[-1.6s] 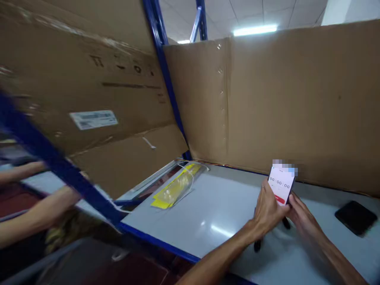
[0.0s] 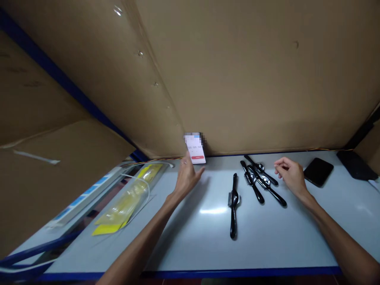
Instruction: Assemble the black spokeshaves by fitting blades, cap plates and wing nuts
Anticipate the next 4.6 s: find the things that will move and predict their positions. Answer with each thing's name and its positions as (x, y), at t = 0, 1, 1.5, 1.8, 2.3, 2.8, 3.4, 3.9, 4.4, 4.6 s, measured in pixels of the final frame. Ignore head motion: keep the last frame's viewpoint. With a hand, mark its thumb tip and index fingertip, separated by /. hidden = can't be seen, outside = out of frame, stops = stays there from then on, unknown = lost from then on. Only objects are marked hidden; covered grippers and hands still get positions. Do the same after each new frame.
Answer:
black spokeshave: (259, 169) (259, 169) (260, 169) (261, 169) (259, 170) (265, 180) (253, 192) (250, 191) (245, 193) (244, 193)
black spokeshave: (234, 199) (232, 171) (232, 174) (226, 176) (218, 179) (219, 171) (240, 157) stops
black spokeshave: (250, 179) (251, 183) (250, 182) (241, 181) (221, 184) (219, 179) (239, 163) stops
black spokeshave: (264, 182) (264, 184) (264, 184) (254, 191) (217, 202) (215, 189) (237, 170) (234, 170) stops
left hand: (206, 168)/(194, 154) (258, 181)/(252, 166) (267, 185)/(260, 170) (258, 194)/(256, 180) (212, 219)/(233, 202) (220, 195)/(223, 175) (241, 177)/(243, 160) (178, 214)/(168, 182) (153, 226)/(163, 201) (207, 213)/(217, 201)
right hand: (275, 165)/(275, 167) (273, 175)/(275, 169) unknown

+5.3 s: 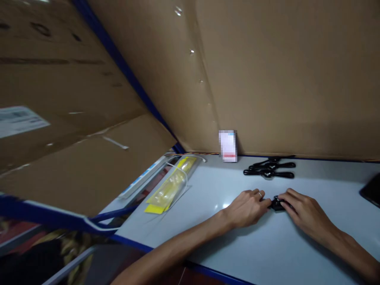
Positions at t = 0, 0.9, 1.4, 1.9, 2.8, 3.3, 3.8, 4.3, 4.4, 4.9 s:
black spokeshave: (277, 204) (269, 207) (265, 214) (266, 213) (263, 207) (263, 206) (263, 206) (262, 208) stops
left hand: (267, 209)/(265, 206) (266, 219)/(256, 207) (267, 222)/(255, 212) (264, 223)/(252, 214) (260, 212)/(252, 213) (259, 209)/(250, 213) (259, 210)/(251, 213) (259, 214)/(251, 213) stops
right hand: (284, 202)/(277, 202) (280, 212)/(267, 202) unknown

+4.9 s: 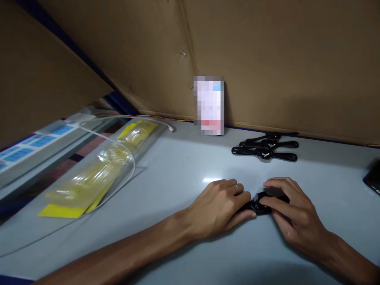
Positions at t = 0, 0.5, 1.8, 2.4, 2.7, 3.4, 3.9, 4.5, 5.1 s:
black spokeshave: (260, 204) (260, 204) (263, 204) (263, 205) (262, 206) (267, 193) (291, 174) (289, 187) (323, 180)
black spokeshave: (264, 154) (264, 154) (264, 154) (264, 154) (264, 154) (264, 154) (264, 154) (251, 163) (249, 170)
black cap plate: hidden (265, 199) (281, 166) (285, 166) (308, 154) stops
silver wing nut: (266, 198) (264, 199) hidden hidden (301, 163) (303, 164) hidden hidden hidden
left hand: (258, 212)/(242, 207) (256, 213)/(240, 206) (256, 213)/(240, 206) (254, 212)/(238, 206) (257, 214)/(239, 206) (242, 184)/(244, 180) (238, 177)/(241, 177) (234, 171)/(246, 159) (227, 167)/(237, 169)
right hand: (274, 200)/(262, 204) (264, 202)/(257, 191) (284, 167)/(279, 167) (292, 163)/(285, 167) (307, 163)/(299, 161) (273, 198)/(263, 190) (287, 172)/(283, 156) (270, 186)/(264, 165) (312, 178)/(306, 160)

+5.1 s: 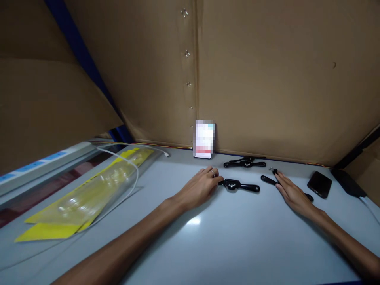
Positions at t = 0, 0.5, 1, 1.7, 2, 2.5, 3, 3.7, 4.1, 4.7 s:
black spokeshave: (284, 188) (271, 178) stops
black spokeshave: (232, 185) (242, 202) (241, 211) (243, 212) (244, 212) (242, 212) (241, 213) (240, 212) (244, 211) (245, 210)
black cap plate: hidden hidden hidden hidden hidden hidden hidden hidden (243, 209) (247, 199)
silver wing nut: hidden (243, 202) (243, 205) (243, 208) (244, 208) (243, 209) (244, 210) (242, 211) (243, 210) hidden
left hand: (214, 183)/(222, 185) (230, 203)/(235, 198) (230, 208)/(239, 205) (230, 208)/(241, 202) stops
right hand: (276, 186)/(272, 175) (252, 191)/(247, 194) (247, 210)/(238, 213) (250, 209)/(244, 207) (252, 210)/(243, 211) (255, 209)/(242, 214) (256, 207)/(242, 212) (245, 207)/(240, 214) (245, 213)/(240, 211) (250, 204)/(247, 203)

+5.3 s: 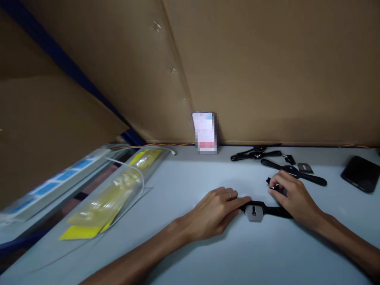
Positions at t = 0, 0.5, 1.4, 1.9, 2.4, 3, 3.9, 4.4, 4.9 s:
black spokeshave: (256, 154) (256, 154) (256, 154) (256, 154) (256, 154) (256, 154) (251, 161) (234, 177) (224, 188)
black spokeshave: (255, 210) (258, 211) (262, 211) (255, 209) (255, 206) (262, 199) (270, 185) (273, 178) (273, 178)
gray slotted metal blade: (254, 213) (254, 213) (254, 213) (253, 213) (259, 208) (281, 179) (270, 166) hidden hidden
left hand: (240, 211)/(253, 202) (243, 212)/(255, 201) (243, 213)/(255, 200) (242, 210)/(253, 200) (240, 208)/(252, 199) (249, 201)/(257, 193) (239, 167)/(242, 161) (220, 188)/(226, 177) (210, 197)/(216, 188)
right hand: (274, 190)/(275, 193) (273, 189)/(273, 193) (281, 182)/(279, 183) (264, 211)/(259, 209) (274, 202)/(266, 206) (289, 170)/(283, 173) (271, 185)/(266, 170) (274, 182)/(267, 168) (279, 180)/(270, 166)

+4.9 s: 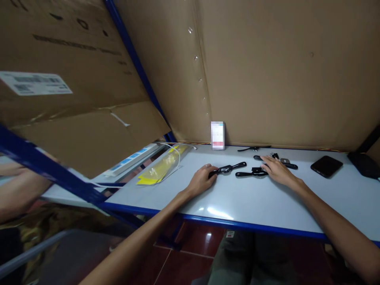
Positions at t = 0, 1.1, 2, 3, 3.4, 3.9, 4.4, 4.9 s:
black spokeshave: (225, 169) (238, 179) (242, 177) stops
left hand: (215, 174)/(219, 170) (228, 182)/(230, 181) (235, 179)/(244, 174) stops
right hand: (262, 165)/(258, 158) (257, 161)/(254, 162) (251, 179)/(242, 183) (253, 175)/(244, 180) (254, 177)/(242, 180) (255, 176)/(244, 181) (255, 177)/(243, 181) (251, 176)/(241, 178)

